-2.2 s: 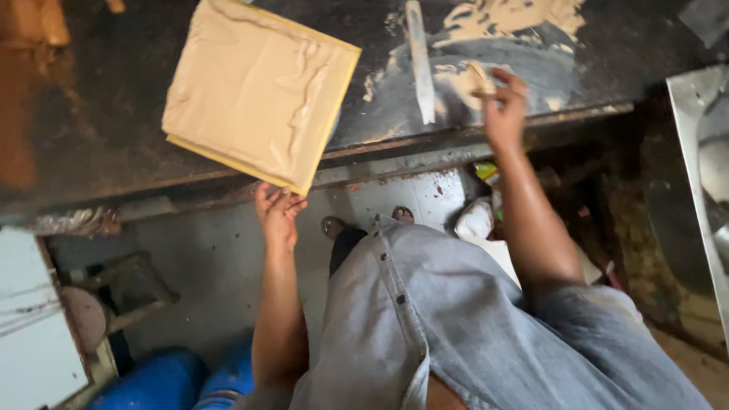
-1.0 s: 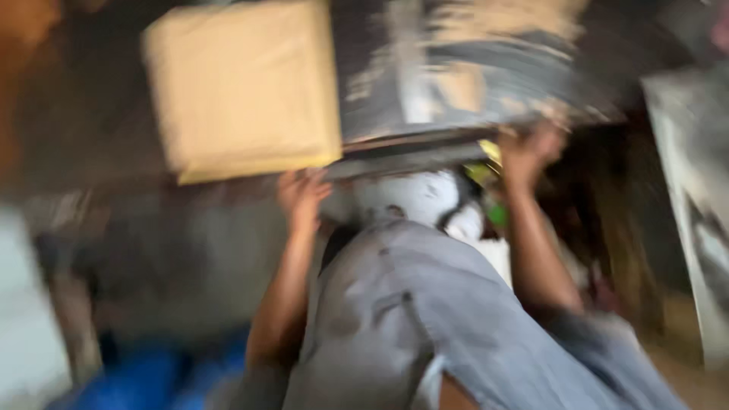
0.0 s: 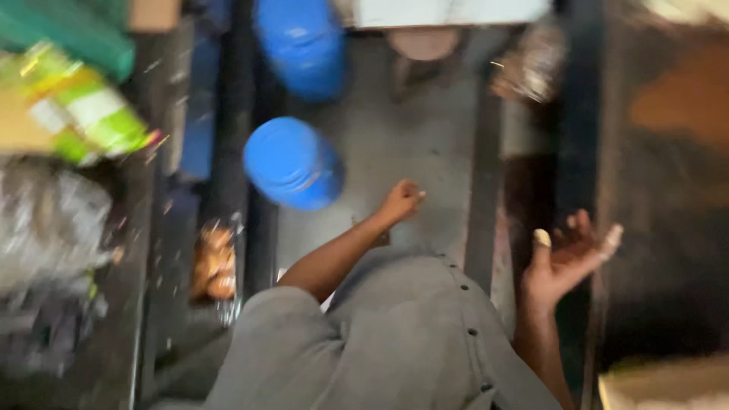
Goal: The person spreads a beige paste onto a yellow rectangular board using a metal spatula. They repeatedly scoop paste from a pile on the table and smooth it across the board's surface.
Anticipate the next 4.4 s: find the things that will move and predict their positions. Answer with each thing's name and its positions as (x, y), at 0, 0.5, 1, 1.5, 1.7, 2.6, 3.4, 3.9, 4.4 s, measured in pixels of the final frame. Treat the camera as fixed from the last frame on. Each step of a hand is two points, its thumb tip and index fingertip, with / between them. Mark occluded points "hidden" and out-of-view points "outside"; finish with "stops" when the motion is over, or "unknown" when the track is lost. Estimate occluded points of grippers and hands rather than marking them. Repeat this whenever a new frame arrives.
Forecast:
white serrated triangular scraper: hidden hidden hidden hidden (427, 139) outside outside outside outside
left hand: (425, 193)/(418, 186) (262, 266)/(250, 265) (204, 282)/(193, 286) (262, 190)/(265, 175) (320, 185)/(333, 158) outside outside outside outside
right hand: (538, 233)/(612, 233) (387, 156)/(419, 125) (408, 59)/(422, 28) unknown

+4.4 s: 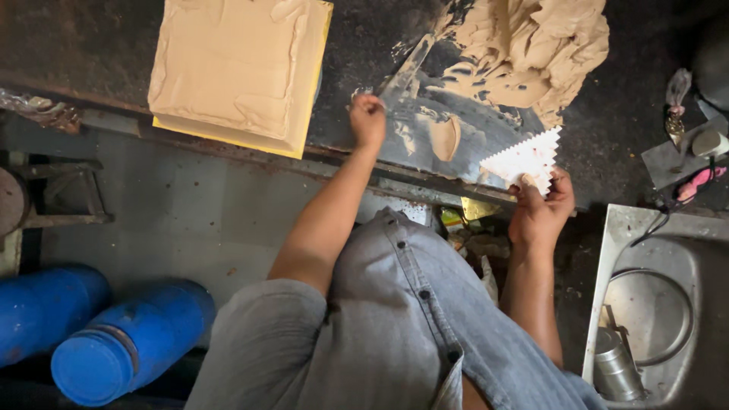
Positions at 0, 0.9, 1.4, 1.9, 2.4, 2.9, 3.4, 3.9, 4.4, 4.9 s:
yellow square board coated with beige paste: (237, 66) (219, 51) (223, 49) (215, 36) (210, 55) (212, 56) (213, 51) (198, 51) (207, 41) (202, 51)
long metal spatula blade: (404, 71) (336, 67) stops
white serrated triangular scraper: (529, 161) (358, 30) (342, 31) (298, 164) (376, 135) (355, 54) (307, 89) (340, 118) (356, 97) (344, 61)
left hand: (381, 101)/(376, 96) (255, 159)/(256, 155) (258, 158)/(259, 154) (258, 155)/(259, 151) (235, 171)/(239, 155) (210, 150)/(211, 140) (221, 150)/(221, 140) (239, 155)/(237, 146) (155, 135)/(176, 130) (204, 151)/(204, 143)
right hand: (523, 181)/(543, 167) (368, 55)/(363, 37) (354, 60)/(351, 41) (326, 181)/(317, 165) (384, 153)/(381, 141) (360, 74)/(365, 58) (320, 123)/(316, 104) (357, 156)/(353, 143) (365, 125)/(367, 103) (348, 77)/(350, 61)

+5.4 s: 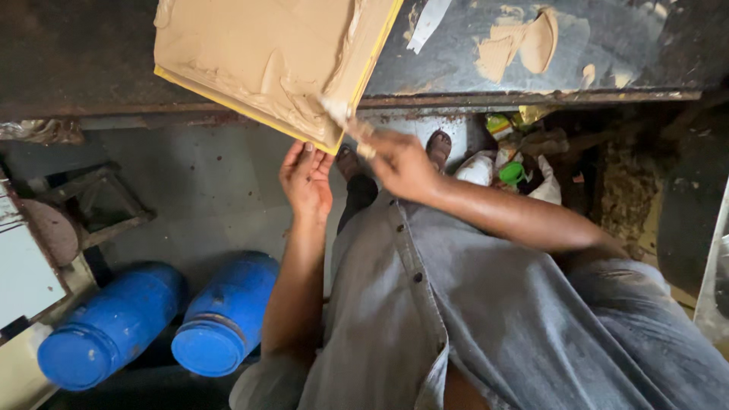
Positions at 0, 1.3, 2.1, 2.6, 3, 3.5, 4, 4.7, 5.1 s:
yellow square board coated with beige paste: (271, 41) (283, 34) (283, 36) (263, 24) (271, 23) (278, 35) (265, 25) (270, 31) (269, 33)
white serrated triangular scraper: (345, 120) hidden (414, 116) (445, 121) outside (377, 83) (491, 55) outside outside
left hand: (309, 147)/(307, 134) (291, 132)/(294, 131) (346, 118)/(350, 117) (342, 118)/(346, 113) (309, 132)/(308, 128) (318, 129)/(318, 127) (334, 127)/(340, 118) (288, 143)/(285, 132) (291, 142)/(290, 133)
right hand: (377, 151)/(360, 128) outside (448, 137)/(440, 126) (468, 140)/(463, 120) outside (409, 103)/(400, 88) (501, 103)/(498, 80) outside outside

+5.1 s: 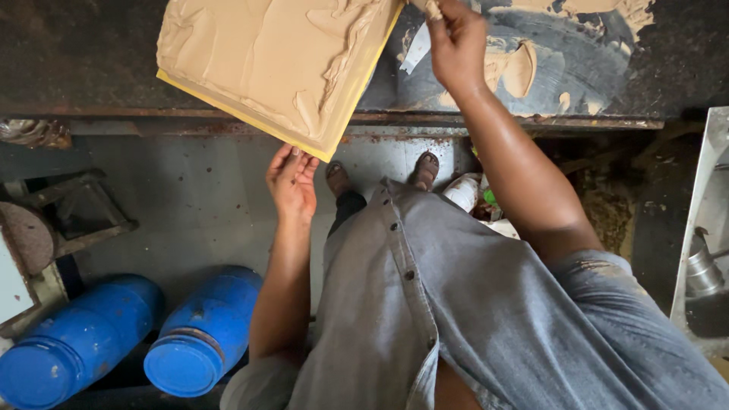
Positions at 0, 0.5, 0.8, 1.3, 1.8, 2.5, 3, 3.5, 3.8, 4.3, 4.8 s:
yellow square board coated with beige paste: (280, 48) (280, 48) (288, 38) (309, 23) (281, 57) (262, 53) (298, 28) (343, 44) stops
long metal spatula blade: (419, 43) (419, 43) (419, 43) (419, 43) (419, 43) (419, 43) (448, 12) outside outside (646, 69) (511, 68)
white serrated triangular scraper: (424, 6) (349, 136) (452, 114) (568, 116) (451, 49) hidden hidden outside stops
left hand: (295, 151)/(293, 142) (302, 151)/(300, 142) (315, 147)/(313, 139) (336, 137)/(338, 128) (243, 164)/(254, 146) (269, 156)/(263, 148) (275, 167)/(277, 158) (320, 184)/(328, 177) (357, 197)/(369, 187) (505, 148)/(489, 155) (459, 146)/(462, 150)
right hand: (431, 15)/(425, 8) (379, 160)/(363, 141) (482, 133)/(476, 127) (578, 142)/(578, 131) (470, 68)/(474, 46) outside (438, 33)/(449, 31) (461, 23)/(464, 23) (476, 30)/(483, 37) (572, 111)/(582, 105) (567, 79)/(568, 59)

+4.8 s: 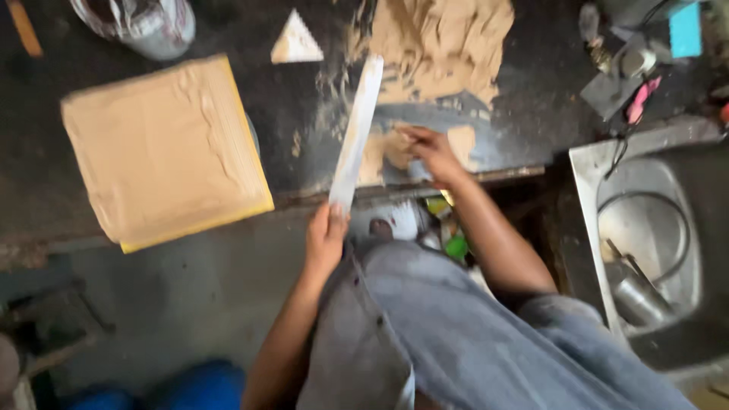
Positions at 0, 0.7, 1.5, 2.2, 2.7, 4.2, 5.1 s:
yellow square board coated with beige paste: (166, 153) (166, 153) (166, 153) (166, 153) (166, 153) (209, 171) (159, 187)
long metal spatula blade: (357, 134) (341, 166) (258, 130) (234, 154) (364, 173) (224, 153) (403, 181)
left hand: (338, 204)/(347, 206) (307, 248)/(306, 253) (249, 271)/(244, 251) (298, 229)/(298, 223) (325, 247)/(319, 248) (232, 244)/(225, 237) (345, 233)/(340, 238)
right hand: (417, 132)/(413, 117) (519, 36)/(535, 10) (316, 174)/(323, 164) (276, 197)/(268, 192) (545, 49)/(558, 32) (288, 184)/(286, 173) unknown

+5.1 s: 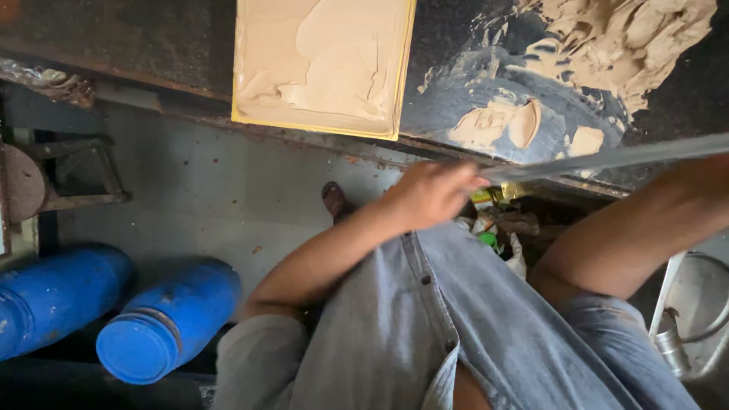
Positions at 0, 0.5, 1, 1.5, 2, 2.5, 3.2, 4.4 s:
yellow square board coated with beige paste: (321, 52) (321, 52) (339, 41) (350, 51) (340, 41) stops
long metal spatula blade: (609, 159) (472, 52) (480, 58) (412, 50) (486, 79) (485, 82) (423, 16) (623, 157)
left hand: (480, 184)/(465, 186) (436, 177)/(431, 172) (234, 126)/(295, 117) (273, 141)/(316, 123) (443, 164)/(438, 169) (420, 166)/(411, 169) (365, 155)/(359, 125) (486, 207)/(457, 212)

